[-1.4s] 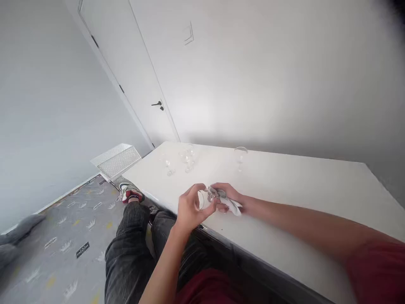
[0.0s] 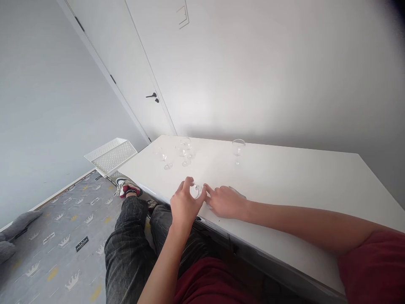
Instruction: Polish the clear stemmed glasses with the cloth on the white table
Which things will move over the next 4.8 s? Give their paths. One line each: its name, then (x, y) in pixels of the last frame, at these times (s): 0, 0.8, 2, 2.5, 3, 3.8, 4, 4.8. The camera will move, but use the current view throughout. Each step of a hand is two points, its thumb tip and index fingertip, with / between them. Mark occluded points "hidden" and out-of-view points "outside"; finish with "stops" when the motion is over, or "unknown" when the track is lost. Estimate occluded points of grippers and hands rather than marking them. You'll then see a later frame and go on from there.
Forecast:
light grey cloth: (238, 193) (238, 194) (266, 184) (275, 172) (209, 192) (205, 178) (210, 177) (205, 180)
wide clear stemmed glass: (196, 191) (200, 179) (255, 160) (273, 152) stops
clear stemmed glass: (184, 154) (184, 154) (184, 154) (184, 154) (184, 154) (181, 157) (182, 163) (185, 184)
left hand: (202, 187)/(195, 183) (207, 178)/(200, 171) (196, 185)/(197, 184) (195, 185)/(196, 185) (187, 167)/(183, 166) (178, 161)/(183, 162) (177, 165)/(183, 165) (193, 178)/(191, 174)
right hand: (211, 202)/(207, 196) (211, 205)/(206, 193) (240, 193)/(241, 193) (243, 176)/(246, 179) (208, 205)/(207, 199) (211, 172)/(209, 171) (213, 170)/(211, 167) (208, 184)/(211, 182)

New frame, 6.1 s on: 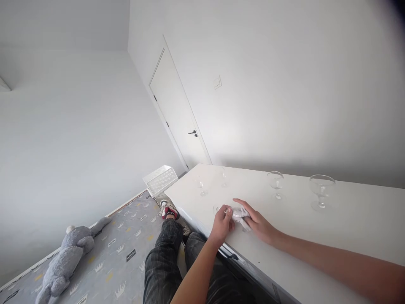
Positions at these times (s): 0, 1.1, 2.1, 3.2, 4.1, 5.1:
light grey cloth: (240, 216) (247, 215) (242, 213) (246, 206) (253, 193) (244, 216)
clear stemmed glass: (230, 213) (233, 213) (230, 212) (234, 206) (244, 199) (235, 206)
left hand: (232, 207)/(236, 211) (242, 219)/(237, 206) (234, 209)/(236, 212) (233, 209)/(229, 201) (239, 215)/(246, 217) (244, 222)/(242, 203)
right hand: (244, 217)/(234, 201) (249, 210)/(242, 196) (249, 221)/(235, 207) (244, 208)/(242, 200) (253, 191)/(251, 181) (245, 200)/(235, 200)

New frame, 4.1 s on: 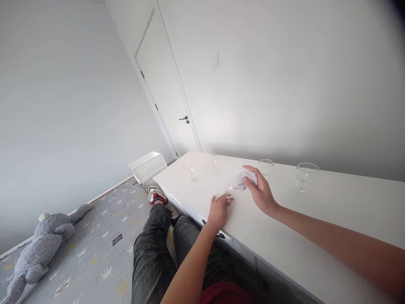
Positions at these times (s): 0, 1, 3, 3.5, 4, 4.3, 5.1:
light grey cloth: (244, 179) (234, 200) (224, 183) (223, 191) (222, 199) (220, 200) (227, 193)
clear stemmed glass: (235, 185) (225, 192) hidden hidden (220, 196) (219, 198) (219, 186)
left hand: (228, 200)/(234, 201) (232, 206)/(231, 189) unknown
right hand: (245, 177)/(243, 167) (236, 185)/(226, 186) (222, 207)/(212, 203) (220, 180)/(215, 188) (227, 202)/(220, 190) (223, 203)/(218, 189) (225, 184)/(226, 192)

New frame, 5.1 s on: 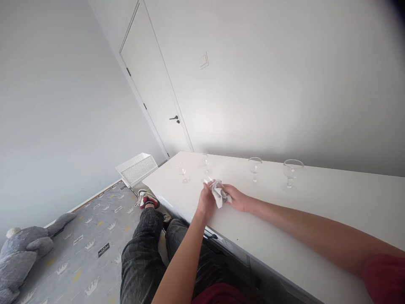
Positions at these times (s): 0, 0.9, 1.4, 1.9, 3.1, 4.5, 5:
light grey cloth: (218, 193) (218, 195) (217, 193) (219, 195) (218, 194) (229, 190) (234, 192)
left hand: (206, 182)/(215, 182) (205, 184)/(210, 189) (203, 185)/(206, 189) (203, 185)/(206, 189) (205, 185)/(206, 187) (208, 186)/(206, 188) (215, 187)/(211, 189)
right hand: (216, 184)/(217, 192) (218, 196)/(215, 192) (215, 194)/(215, 190) (216, 192)/(213, 188) (215, 194)/(212, 189) (226, 177)/(226, 182) (229, 177)/(230, 184)

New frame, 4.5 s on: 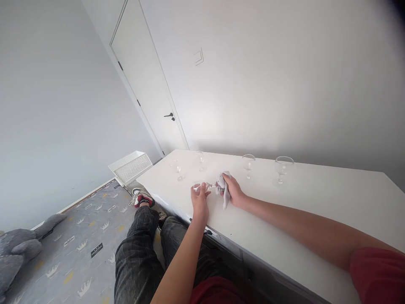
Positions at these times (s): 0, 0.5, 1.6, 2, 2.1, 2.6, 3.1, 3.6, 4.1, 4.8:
light grey cloth: (223, 187) (228, 189) (220, 198) (255, 197) (254, 197) (234, 202) (209, 206) (214, 205) (205, 201) (212, 187)
clear stemmed glass: (204, 187) (208, 188) (219, 181) (247, 175) stops
clear stemmed glass: (201, 160) (201, 160) (201, 160) (201, 160) (201, 160) (201, 160) (201, 160) (201, 162) (195, 173) (199, 189)
left hand: (203, 183)/(201, 185) (210, 184)/(206, 186) (217, 186)/(209, 177) (211, 184)/(215, 185) (210, 185)/(216, 186) (208, 183)/(209, 184) (198, 168)/(199, 168) (196, 164)/(202, 163) (189, 174)/(194, 172) (201, 187)/(198, 180)
right hand: (221, 174)/(220, 180) (224, 174)/(225, 181) (225, 212)/(219, 205) (240, 212)/(236, 205) (237, 212)/(235, 206) unknown

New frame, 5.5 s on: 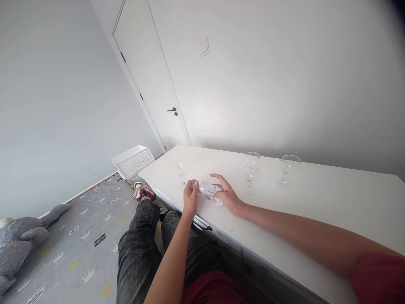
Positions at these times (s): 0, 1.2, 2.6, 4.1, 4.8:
light grey cloth: (211, 191) (211, 188) (217, 196) (222, 189) (210, 201)
clear stemmed glass: (200, 187) (204, 189) (213, 196) (209, 189) (201, 190)
left hand: (200, 183)/(201, 182) (205, 187)/(206, 183) (209, 198)/(209, 205) (208, 187)/(217, 197) (204, 185)/(204, 187)
right hand: (217, 197)/(211, 177) (212, 190)/(209, 181) (213, 181)/(216, 191) (217, 182)/(217, 184) (208, 191)/(208, 194)

